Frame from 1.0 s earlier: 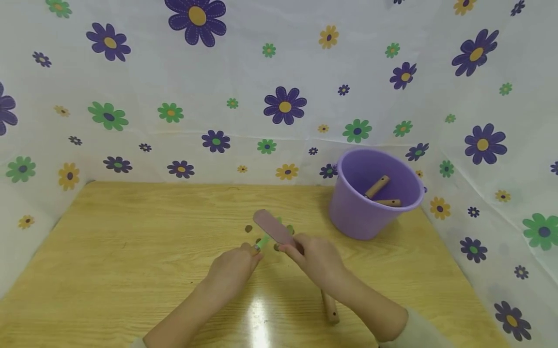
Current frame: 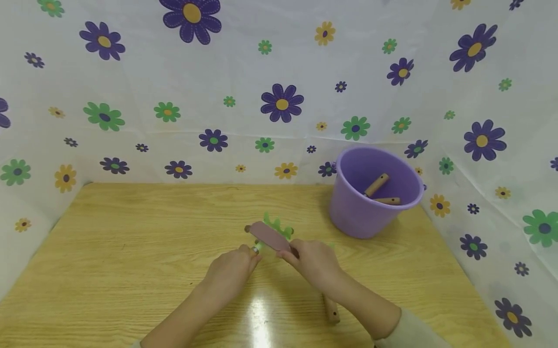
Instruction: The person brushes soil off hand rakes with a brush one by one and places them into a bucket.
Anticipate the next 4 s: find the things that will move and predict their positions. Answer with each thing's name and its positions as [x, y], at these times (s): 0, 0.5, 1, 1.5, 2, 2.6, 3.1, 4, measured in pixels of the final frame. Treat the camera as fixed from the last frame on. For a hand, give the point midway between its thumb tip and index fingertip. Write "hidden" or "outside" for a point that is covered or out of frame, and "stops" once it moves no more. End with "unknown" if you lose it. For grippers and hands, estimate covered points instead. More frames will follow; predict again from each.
pink cleaning brush: [285, 247] [287, 243] [284, 239] [292, 225] [301, 208] [302, 209] [288, 228] [286, 232]
green hand rake with wooden handle: [256, 249] [255, 252] [254, 252] [252, 255] [258, 255] [244, 238] [254, 240] [257, 243]
left hand: [246, 258] [245, 260] [243, 260] [243, 265] [255, 259] [232, 235] [240, 235] [244, 240]
right hand: [276, 253] [282, 248] [284, 239] [289, 232] [298, 215] [297, 219] [283, 236] [283, 240]

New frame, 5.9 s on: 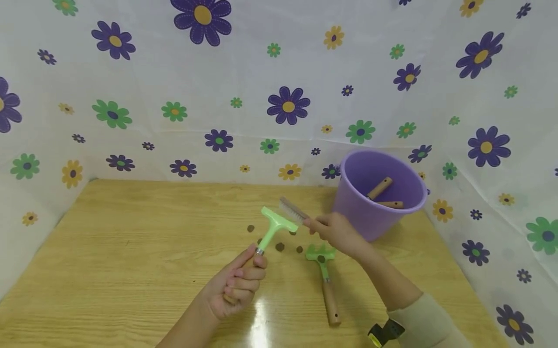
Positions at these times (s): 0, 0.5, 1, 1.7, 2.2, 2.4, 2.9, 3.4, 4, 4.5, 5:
pink cleaning brush: [305, 218] [303, 222] [295, 237] [289, 243] [293, 237] [297, 230] [300, 223] [298, 223] [302, 227] [304, 223] [305, 217]
right hand: [296, 224] [297, 232] [291, 246] [285, 250] [291, 242] [293, 238] [293, 231] [290, 229] [294, 234] [295, 228] [294, 224]

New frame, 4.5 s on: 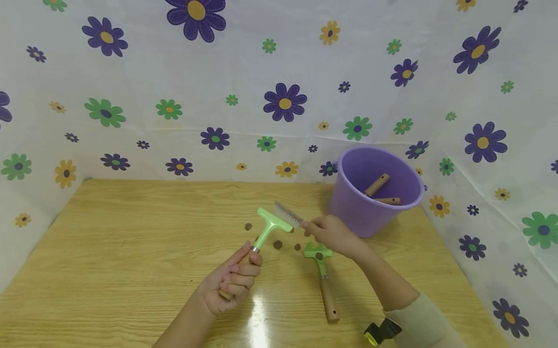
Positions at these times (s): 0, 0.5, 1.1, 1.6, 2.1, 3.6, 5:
pink cleaning brush: [302, 221] [302, 215] [287, 241] [286, 245] [292, 232] [300, 229] [289, 240]
right hand: [293, 226] [292, 223] [285, 249] [281, 249] [287, 239] [291, 235] [284, 244]

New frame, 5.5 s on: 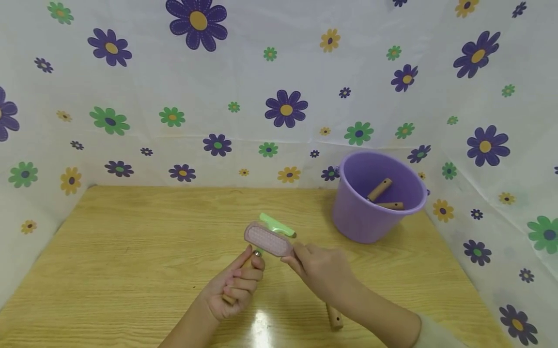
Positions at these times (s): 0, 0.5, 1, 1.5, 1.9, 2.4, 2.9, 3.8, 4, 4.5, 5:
pink cleaning brush: [289, 250] [292, 244] [298, 232] [296, 230] [296, 237] [300, 240] [330, 250] [378, 263] [380, 264] [374, 269] [375, 272]
green hand rake with wooden handle: [257, 254] [259, 257] [258, 259] [255, 261] [253, 259] [255, 257] [261, 257] [299, 219] [317, 206] [341, 187] [359, 190]
left hand: [245, 249] [247, 251] [245, 254] [242, 256] [240, 254] [242, 254] [256, 257] [289, 230] [304, 217] [326, 199] [339, 183]
right hand: [283, 252] [288, 247] [294, 240] [288, 235] [288, 243] [295, 245] [323, 257] [363, 267] [366, 267] [360, 271] [361, 273]

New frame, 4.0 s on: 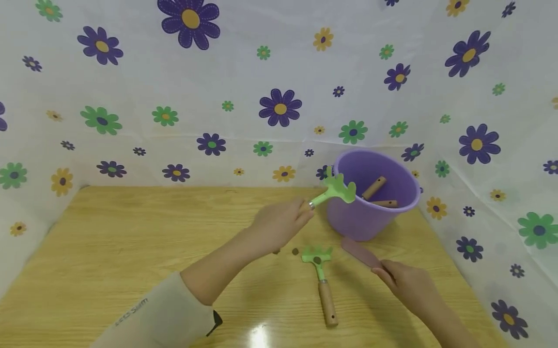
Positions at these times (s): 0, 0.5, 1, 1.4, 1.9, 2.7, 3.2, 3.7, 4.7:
green hand rake with wooden handle: [311, 205] [336, 186] [354, 188] stops
left hand: [298, 216] [321, 198] [333, 182] [343, 173] [333, 196] [303, 253] [309, 282] [317, 295] [302, 279]

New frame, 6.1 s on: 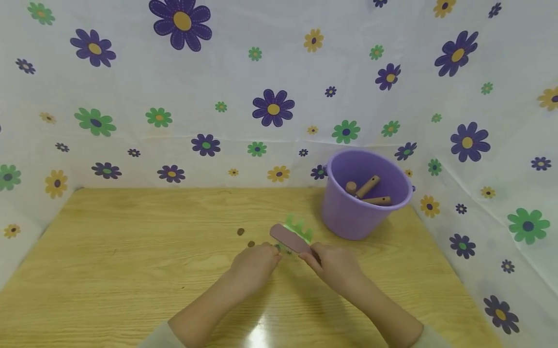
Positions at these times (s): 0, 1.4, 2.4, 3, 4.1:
pink cleaning brush: [307, 249] [307, 240] [282, 245] [285, 246] [291, 249]
green hand rake with wooden handle: [278, 249] [249, 250] [251, 247] [253, 249] [248, 248]
left hand: [268, 258] [241, 259] [243, 257] [244, 258] [236, 254]
right hand: [299, 255] [302, 241] [271, 247] [278, 252] [296, 248]

